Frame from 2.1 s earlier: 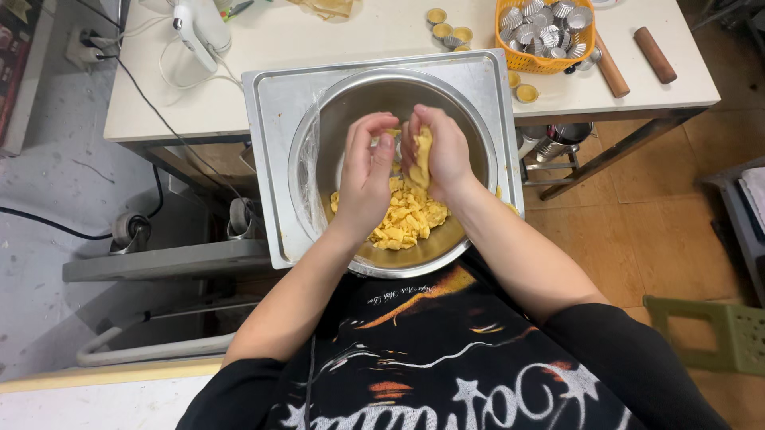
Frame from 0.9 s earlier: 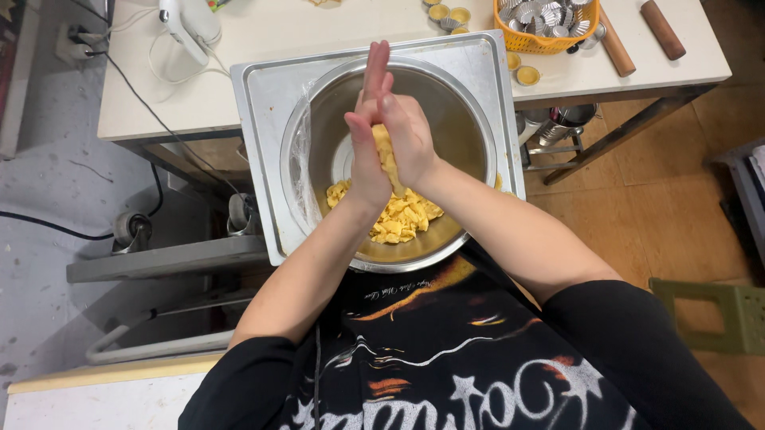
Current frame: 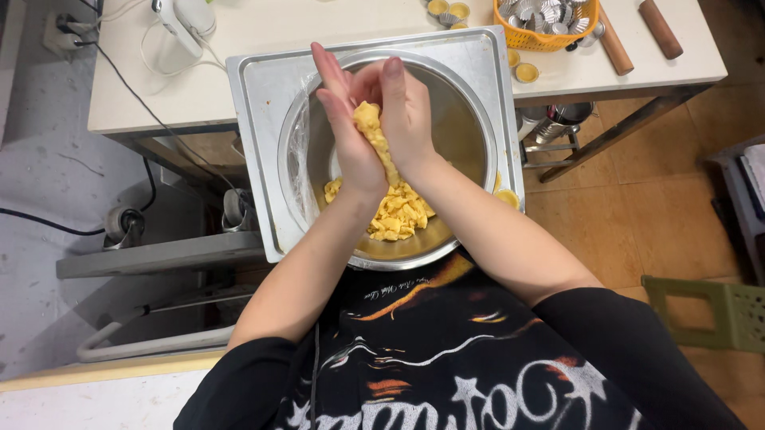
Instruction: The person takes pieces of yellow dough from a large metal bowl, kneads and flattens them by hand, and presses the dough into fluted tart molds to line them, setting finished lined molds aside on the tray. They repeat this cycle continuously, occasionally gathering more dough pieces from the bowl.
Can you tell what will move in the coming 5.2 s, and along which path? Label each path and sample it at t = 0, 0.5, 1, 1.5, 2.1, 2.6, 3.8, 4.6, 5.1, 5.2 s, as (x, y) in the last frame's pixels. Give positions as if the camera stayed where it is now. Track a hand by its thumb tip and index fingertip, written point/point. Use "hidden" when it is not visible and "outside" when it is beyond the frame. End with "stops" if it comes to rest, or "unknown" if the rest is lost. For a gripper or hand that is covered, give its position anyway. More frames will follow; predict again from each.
piece of yellow dough: (375, 139) (410, 126) (402, 139) (398, 145) (396, 154) (409, 134) (447, 96) (443, 99) stops
fluted metal tart mold: hidden hidden hidden hidden hidden hidden (390, 134) (370, 124) stops
left hand: (319, 96)/(317, 48) (405, 142)/(405, 142) (388, 125)/(393, 138) (388, 120)/(391, 123) (384, 124)/(387, 124) (395, 106)/(399, 104) (378, 135)/(380, 118) (384, 124)/(391, 113) (380, 133)/(391, 107) (383, 139)/(393, 104)
right hand: (398, 62)/(362, 101) (433, 39)/(422, 86) (398, 129)/(389, 120) (401, 122)/(391, 117) (400, 136)/(398, 131) (409, 133)/(406, 121) (456, 88)/(453, 76) (452, 92)/(449, 79) stops

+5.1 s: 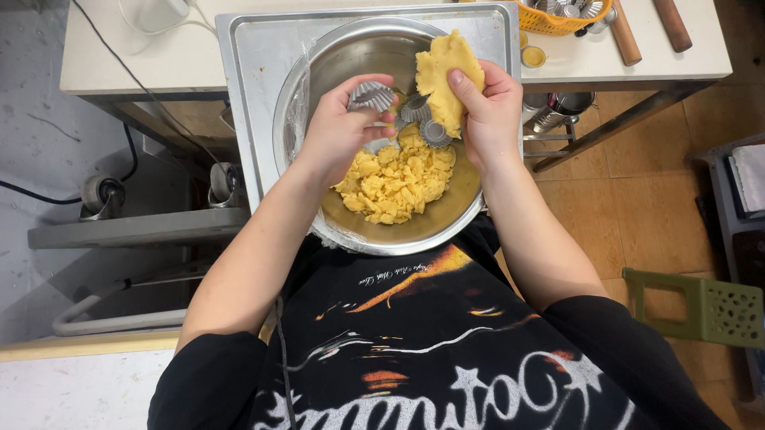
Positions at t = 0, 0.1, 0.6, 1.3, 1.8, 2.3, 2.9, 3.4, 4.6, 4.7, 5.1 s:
piece of yellow dough: (447, 80) (446, 81) (425, 108) (390, 101) (400, 105) (392, 115) (393, 117) (388, 109) (405, 122) stops
fluted metal tart mold: (371, 98) (370, 101) (381, 117) hidden hidden hidden hidden hidden (403, 124) stops
left hand: (380, 112)/(393, 84) (382, 118)/(395, 81) (379, 101)/(396, 95) (373, 83)/(384, 72) (395, 108)/(400, 90) (389, 115)/(393, 121) (385, 113)/(381, 103) (379, 109)/(376, 89) (380, 93)/(381, 96) (378, 91)/(377, 91) (373, 90)/(373, 105)
right hand: (456, 72)/(453, 60) (456, 73)/(453, 60) (442, 104)/(437, 89) (400, 102)/(406, 89) (395, 99)/(403, 89) (395, 112)/(395, 99) (388, 108)/(383, 107) (385, 110)/(377, 107) (400, 128)/(389, 104) (397, 127)/(399, 92) (399, 118)/(389, 107)

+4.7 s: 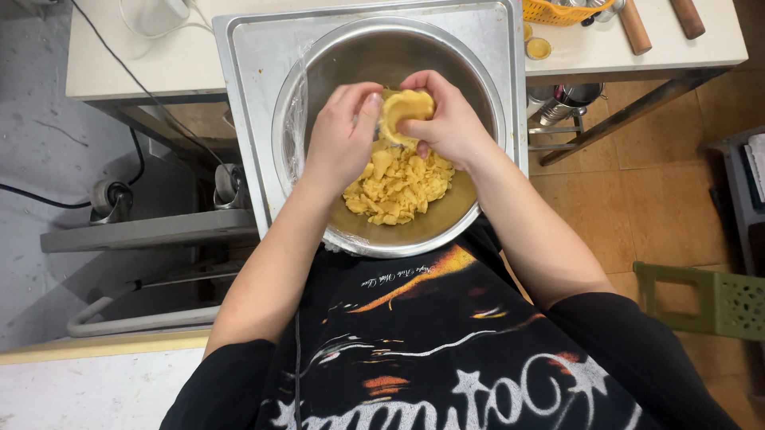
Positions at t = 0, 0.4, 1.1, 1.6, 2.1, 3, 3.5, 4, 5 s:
piece of yellow dough: (406, 117) (403, 118) (400, 125) (391, 110) (390, 112) (388, 124) (392, 122) (386, 122) (385, 119)
fluted metal tart mold: (405, 119) (401, 122) (399, 126) (391, 112) (390, 115) (388, 124) (392, 122) (386, 123) (385, 120)
left hand: (379, 90)/(378, 89) (375, 89)/(375, 103) (373, 82)/(366, 96) (383, 108)/(379, 92) (383, 104)/(381, 100) (387, 126)/(379, 109) (380, 122)/(373, 122) (373, 118)/(368, 122) (371, 120)/(369, 119)
right hand: (400, 125)/(400, 89) (401, 116)/(391, 105) (398, 117)/(386, 114) (397, 110)/(395, 120) (394, 110)/(389, 122) (389, 121)/(379, 124) (393, 114)/(386, 106) (383, 117)/(386, 128) (388, 108)/(385, 111)

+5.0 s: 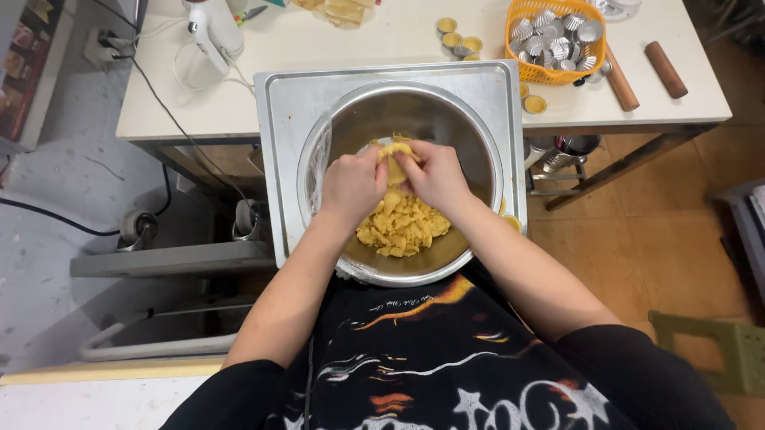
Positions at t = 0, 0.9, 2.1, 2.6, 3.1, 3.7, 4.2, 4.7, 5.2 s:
piece of yellow dough: (396, 161) (397, 172) (396, 159) (396, 155) (401, 159) (401, 173) (405, 167) (411, 156) (404, 162)
fluted metal tart mold: (396, 162) (397, 173) (396, 159) (396, 156) (397, 159) (401, 173) (405, 167) (411, 157) (404, 163)
left hand: (383, 162)/(380, 161) (390, 169)/(385, 162) (385, 156)/(388, 141) (385, 151)/(386, 140) (377, 144)/(383, 143) (388, 146)/(379, 163) (390, 148)/(375, 162) (383, 140)/(380, 150) (385, 134)/(384, 157)
right hand: (399, 152)/(395, 154) (398, 166)/(394, 170) (398, 151)/(392, 147) (395, 153)/(390, 154) (399, 152)/(392, 164) (392, 166)/(391, 165) (397, 170)/(395, 151) (406, 159)/(405, 141) (397, 161)/(392, 152)

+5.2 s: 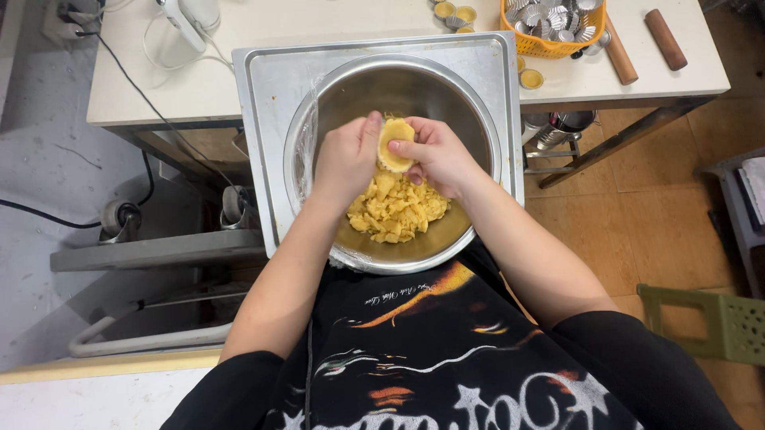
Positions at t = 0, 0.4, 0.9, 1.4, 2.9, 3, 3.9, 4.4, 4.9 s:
piece of yellow dough: (396, 143) (396, 138) (405, 141) (403, 145) (401, 127) (395, 129) (390, 134) stops
fluted metal tart mold: (396, 145) (396, 140) (404, 142) (402, 146) (401, 127) (395, 129) (390, 134) stops
left hand: (376, 114)/(375, 139) (379, 122)/(371, 138) (363, 124)/(369, 110) (371, 123)/(376, 120) (402, 143)/(396, 154) (390, 138)/(387, 151) (382, 133)/(371, 150) stops
right hand: (388, 143)/(384, 133) (389, 146)/(394, 127) (402, 133)/(394, 124) (399, 136)/(396, 131) (405, 122)/(399, 107) (399, 125)/(390, 115) (394, 129)/(391, 124) (391, 131)/(383, 127) (393, 130)/(384, 129)

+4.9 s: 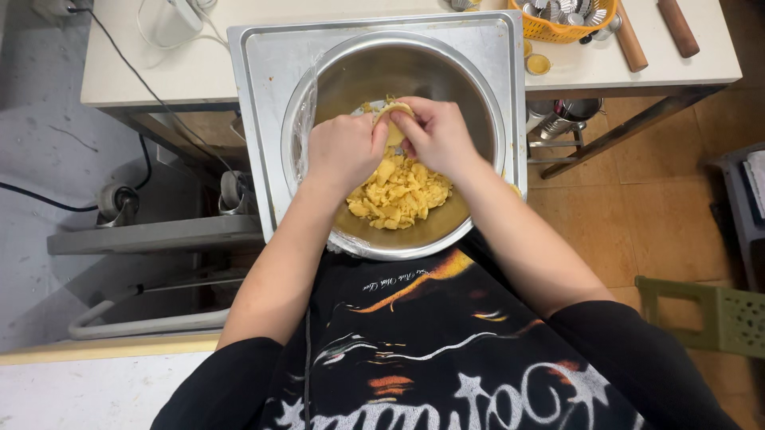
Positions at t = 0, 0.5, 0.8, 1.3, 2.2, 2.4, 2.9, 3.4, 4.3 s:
right hand: (395, 115)/(386, 113) (394, 119)/(389, 128) (396, 114)/(388, 117) (395, 113)/(386, 122) (396, 117)/(388, 115) (395, 115)/(386, 118) (394, 126)/(386, 127) (396, 115)/(388, 109) (387, 115)/(379, 121)

